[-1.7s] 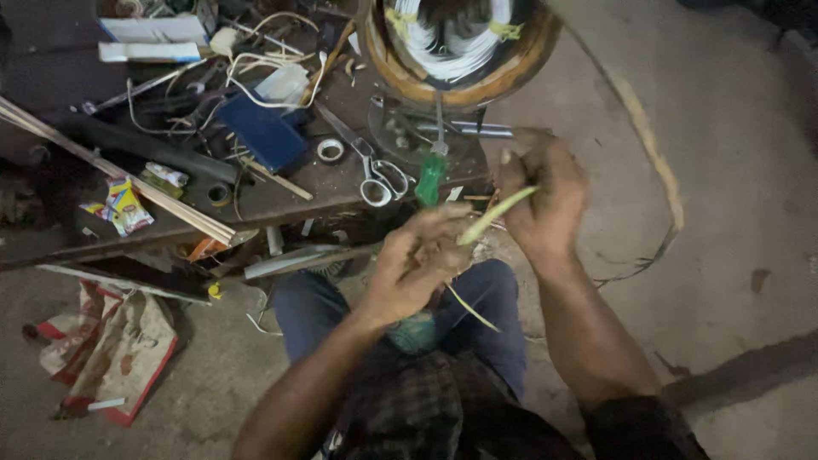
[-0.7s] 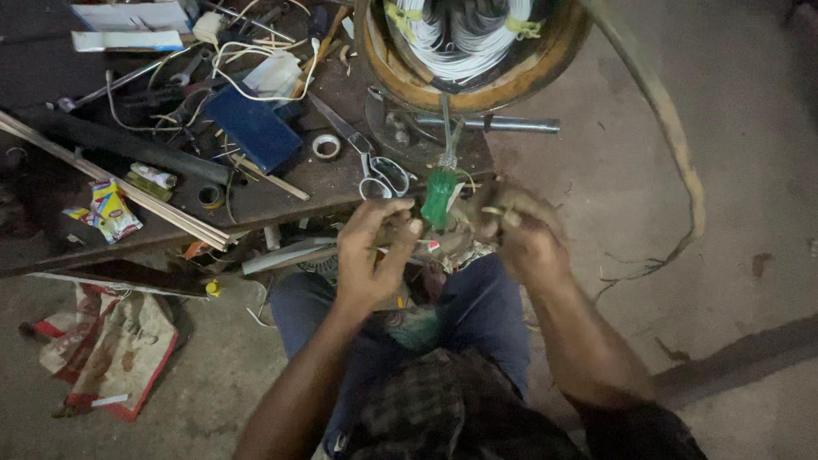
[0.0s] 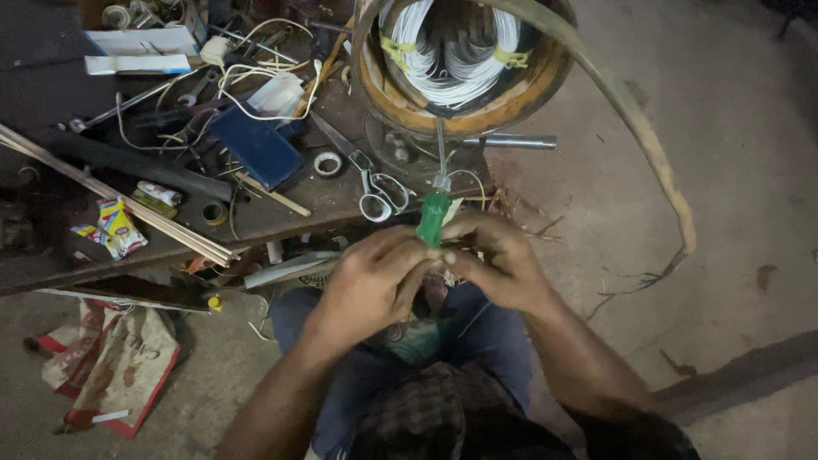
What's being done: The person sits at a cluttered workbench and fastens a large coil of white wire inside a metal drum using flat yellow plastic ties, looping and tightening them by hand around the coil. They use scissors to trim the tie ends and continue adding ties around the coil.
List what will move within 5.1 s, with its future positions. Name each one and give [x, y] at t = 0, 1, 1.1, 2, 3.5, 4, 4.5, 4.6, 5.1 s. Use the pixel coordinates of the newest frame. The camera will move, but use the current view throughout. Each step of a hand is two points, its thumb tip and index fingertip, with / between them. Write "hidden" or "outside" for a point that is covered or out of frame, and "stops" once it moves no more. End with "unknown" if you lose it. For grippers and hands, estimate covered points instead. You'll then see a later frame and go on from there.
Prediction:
flat yellow plastic tie: [441, 253] [529, 250] [579, 236] [546, 109] [684, 76] [487, 88] [677, 64] [673, 56] [485, 86]
green-handled screwdriver: [435, 210] [435, 210] [435, 210] [435, 210] [435, 210] [414, 154] [423, 75] [417, 71] [349, 27]
left hand: [431, 265]/[433, 251] [431, 243]/[410, 197] [447, 244]/[421, 188] [469, 201]/[470, 172] [482, 210]/[495, 183] [457, 153]/[460, 111] [482, 98]/[462, 75] [475, 94]/[459, 73] [407, 68]/[419, 74]
right hand: [450, 256]/[449, 245] [515, 267]/[521, 262] [554, 217]/[563, 214] [519, 95]/[531, 98] [502, 83]/[502, 94] [499, 101]/[495, 72] [521, 108]/[489, 54] [516, 121]/[488, 66] [510, 120]/[492, 65]

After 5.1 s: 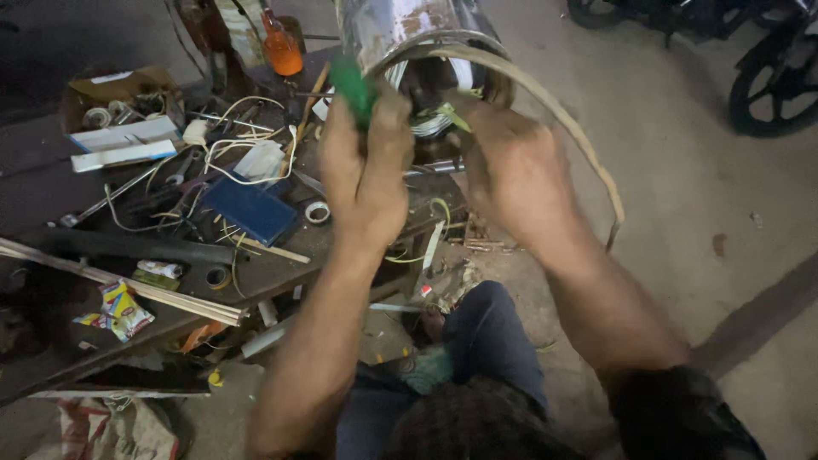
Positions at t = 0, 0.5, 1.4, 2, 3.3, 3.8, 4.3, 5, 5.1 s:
flat yellow plastic tie: [454, 118] [484, 140] [445, 139] [437, 183] [441, 166] [451, 146] [432, 168] [403, 179] [406, 176]
green-handled screwdriver: [351, 87] [337, 236] [337, 224] [336, 217] stops
left hand: [395, 112]/[401, 116] [331, 246]/[333, 217] [403, 188]/[392, 149] [418, 211]/[416, 205] [414, 194]/[408, 183] [429, 222]/[436, 196] [422, 189]/[418, 176] [337, 308]/[338, 302] [338, 301]/[347, 303]
right hand: [479, 140]/[457, 100] [488, 173]/[496, 135] [469, 91]/[468, 96] [467, 153]/[465, 150] [470, 137]/[447, 137] [476, 120]/[454, 134] [436, 154]/[424, 164] [442, 178]/[441, 189] [448, 202]/[441, 206]

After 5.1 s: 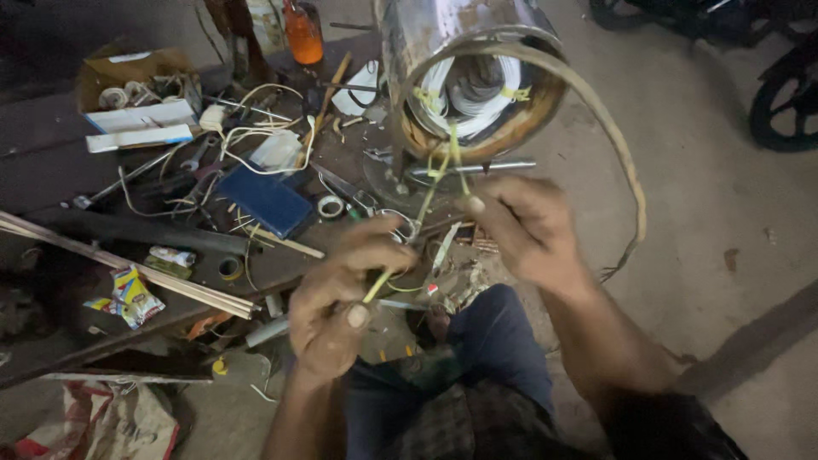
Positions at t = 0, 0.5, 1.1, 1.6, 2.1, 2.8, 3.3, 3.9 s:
flat yellow plastic tie: [437, 176] [435, 177] [474, 156] [478, 144] [472, 124] [453, 131] [455, 130] [454, 142]
left hand: [363, 305]/[370, 306] [396, 229]/[406, 231] [417, 212]/[427, 214] [430, 196]/[418, 161] [421, 200]/[425, 176] [444, 184]/[438, 191] [456, 208]/[462, 205] [432, 212]/[428, 202]
right hand: [477, 205]/[469, 209] [508, 119]/[490, 126] [613, 251]/[596, 251] [497, 197]/[517, 153] [472, 176]/[482, 126] [487, 124]/[478, 111] [482, 129]/[483, 102] [502, 181]/[497, 187]

